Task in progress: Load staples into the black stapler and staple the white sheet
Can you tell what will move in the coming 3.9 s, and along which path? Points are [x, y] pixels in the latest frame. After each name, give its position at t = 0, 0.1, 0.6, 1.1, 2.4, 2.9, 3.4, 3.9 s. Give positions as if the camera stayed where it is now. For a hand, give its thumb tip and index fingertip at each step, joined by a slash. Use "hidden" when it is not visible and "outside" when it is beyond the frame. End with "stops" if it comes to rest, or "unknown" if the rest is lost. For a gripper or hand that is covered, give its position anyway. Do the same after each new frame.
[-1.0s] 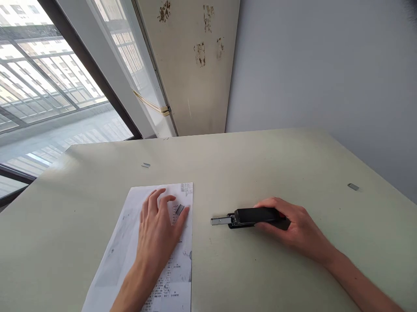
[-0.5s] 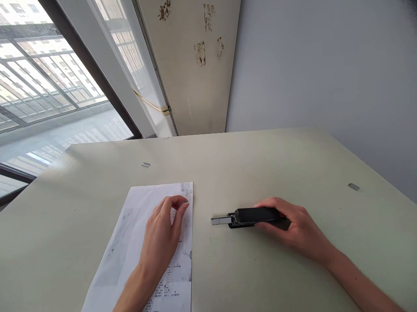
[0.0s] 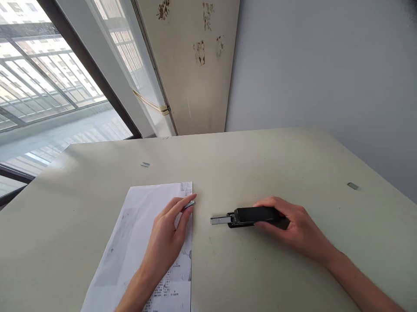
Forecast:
black stapler: [257, 217] [257, 217] [257, 217] [255, 218] [255, 218] [257, 220] [259, 228] [259, 235]
strip of silver staples: [190, 205] [193, 206] [207, 217] [214, 219] [216, 218] [220, 222] hidden hidden
left hand: [190, 208]/[197, 198] [192, 210]/[198, 196] [205, 220]/[212, 215] [212, 222]/[219, 214] [215, 222]/[219, 214] [213, 225]/[217, 223] [225, 241]/[227, 243] [229, 247]/[230, 250]
right hand: [257, 220]/[256, 215] [257, 220]/[255, 214] [258, 219]/[255, 215] [257, 223]/[252, 217] [256, 223]/[253, 217] [257, 226]/[252, 218] [258, 236]/[257, 226] [256, 247]/[254, 237]

